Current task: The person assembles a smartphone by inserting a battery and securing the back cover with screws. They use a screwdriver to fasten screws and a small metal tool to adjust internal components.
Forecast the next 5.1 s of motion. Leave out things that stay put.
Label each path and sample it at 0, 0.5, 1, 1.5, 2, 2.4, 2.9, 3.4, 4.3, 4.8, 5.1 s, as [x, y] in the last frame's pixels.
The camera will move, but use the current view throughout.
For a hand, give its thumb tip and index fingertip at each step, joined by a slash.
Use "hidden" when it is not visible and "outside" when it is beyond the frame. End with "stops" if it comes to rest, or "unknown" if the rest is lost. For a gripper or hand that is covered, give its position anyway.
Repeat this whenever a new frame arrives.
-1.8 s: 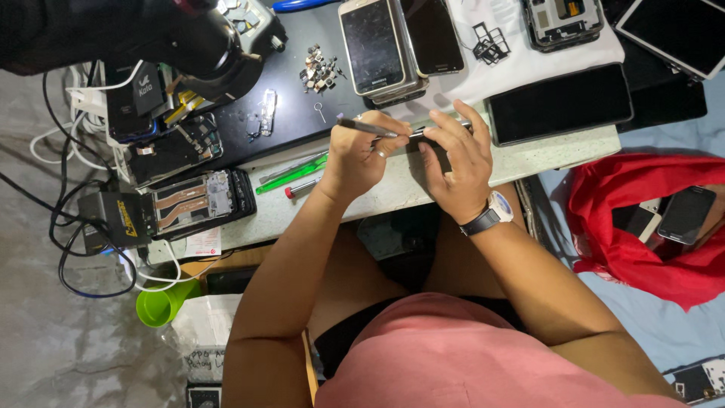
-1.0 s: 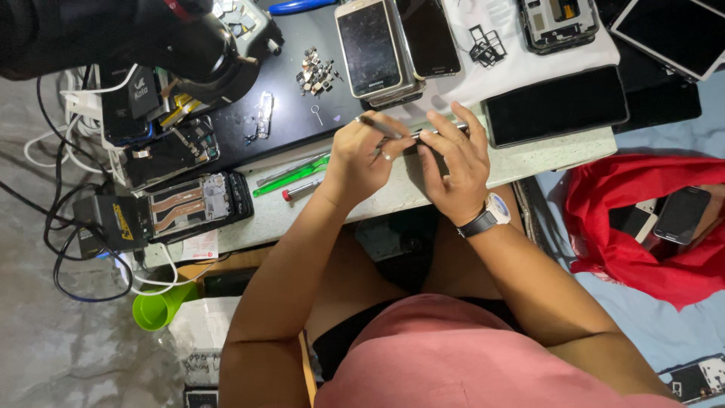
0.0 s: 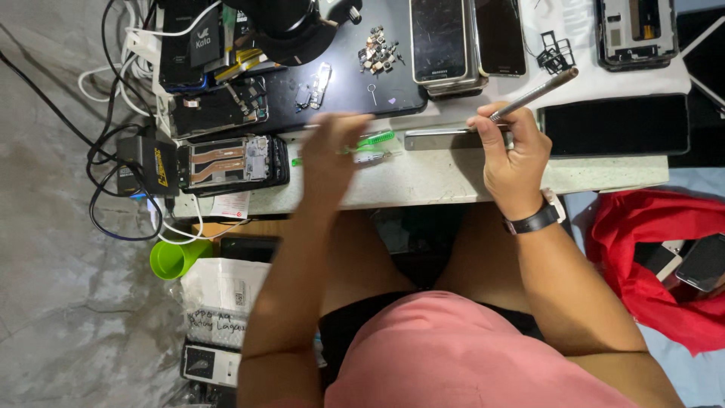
silver craft knife with brown end: [530, 96] [522, 98] [529, 98] [538, 112] [541, 116] [536, 112] [536, 117] [538, 117] [534, 114] [523, 118] [512, 131]
thin metal pry tool: [338, 138] [338, 141] [316, 132] [403, 126] [404, 143] [418, 170] [427, 147] [438, 117] [435, 134] [422, 133] [425, 133]
left hand: [368, 123]/[368, 119] [311, 151]/[314, 151] [293, 146]/[292, 145] [435, 137]/[426, 121] [442, 137]/[433, 129] [445, 145]/[440, 145] [445, 142]/[450, 135] [445, 132]/[453, 121] [433, 141]/[444, 135] [436, 135]/[437, 131] [438, 133]/[439, 131]
right hand: [480, 115]/[484, 109] [478, 116]/[484, 109] [480, 114]/[486, 108] [484, 123]/[490, 116] [484, 124]/[489, 117] [483, 122]/[489, 115] [481, 127]/[489, 118] [483, 124]/[487, 117] [480, 121]/[487, 113] [472, 125]/[480, 118] [459, 127]/[467, 127]

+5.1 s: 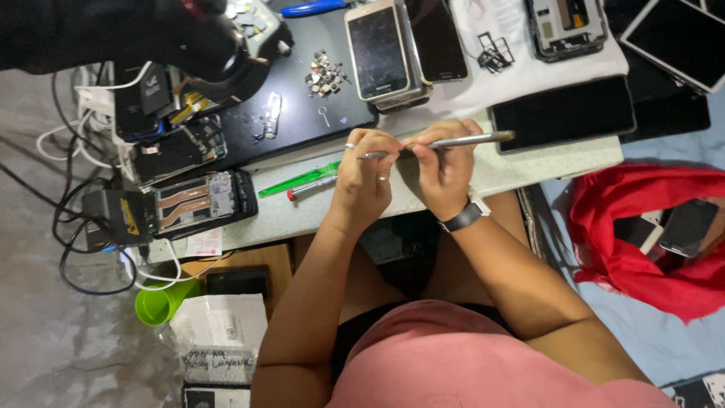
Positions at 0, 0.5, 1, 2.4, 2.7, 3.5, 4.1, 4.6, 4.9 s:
silver craft knife with brown end: [463, 142] [464, 141] [452, 148] [475, 123] [475, 124] [475, 136] [483, 140] [471, 119] [464, 112]
thin metal pry tool: [379, 154] [391, 151] [387, 147] [379, 153] [370, 142] [368, 139] [361, 135] [359, 144] [361, 145]
left hand: [394, 152]/[393, 151] [390, 153]/[395, 150] [393, 153]/[397, 150] [389, 148]/[390, 146] [388, 144]/[387, 141] [386, 144]/[385, 140] [382, 139]/[378, 135] stops
right hand: [413, 144]/[421, 142] [414, 143]/[421, 141] [413, 144]/[417, 143] [426, 131]/[429, 131] [427, 132]/[429, 131] [425, 137]/[428, 135] [430, 138]/[435, 132] [422, 127]/[424, 130] [418, 131]/[421, 135]

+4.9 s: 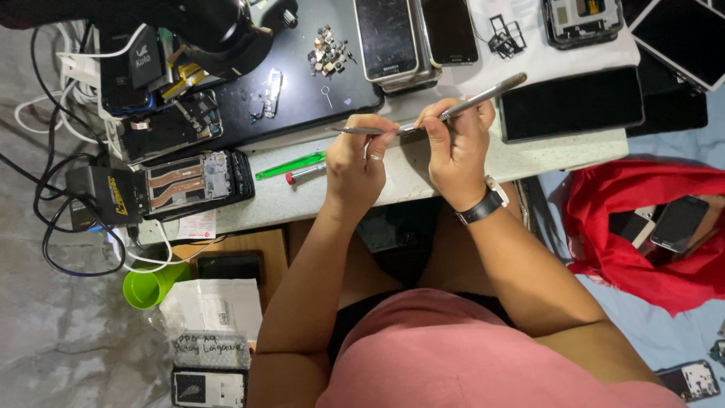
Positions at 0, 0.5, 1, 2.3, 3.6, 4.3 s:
silver craft knife with brown end: [477, 100] [472, 108] [472, 102] [475, 98] [514, 115] [471, 131]
thin metal pry tool: [367, 130] [345, 158] [384, 219] [372, 127] [374, 131] [382, 142]
silver-edged smartphone: [416, 128] [417, 133] [415, 136] [418, 135] [423, 135] [414, 143]
left hand: [388, 131]/[384, 126] [377, 145]/[374, 146] [395, 166]/[400, 165] [393, 134]/[385, 128] [397, 138]/[390, 133] [394, 145]/[392, 140]
right hand: [427, 118]/[430, 122] [427, 121]/[431, 121] [426, 119]/[431, 121] [426, 118]/[429, 123] [453, 125]/[457, 118] [420, 135]/[429, 134]

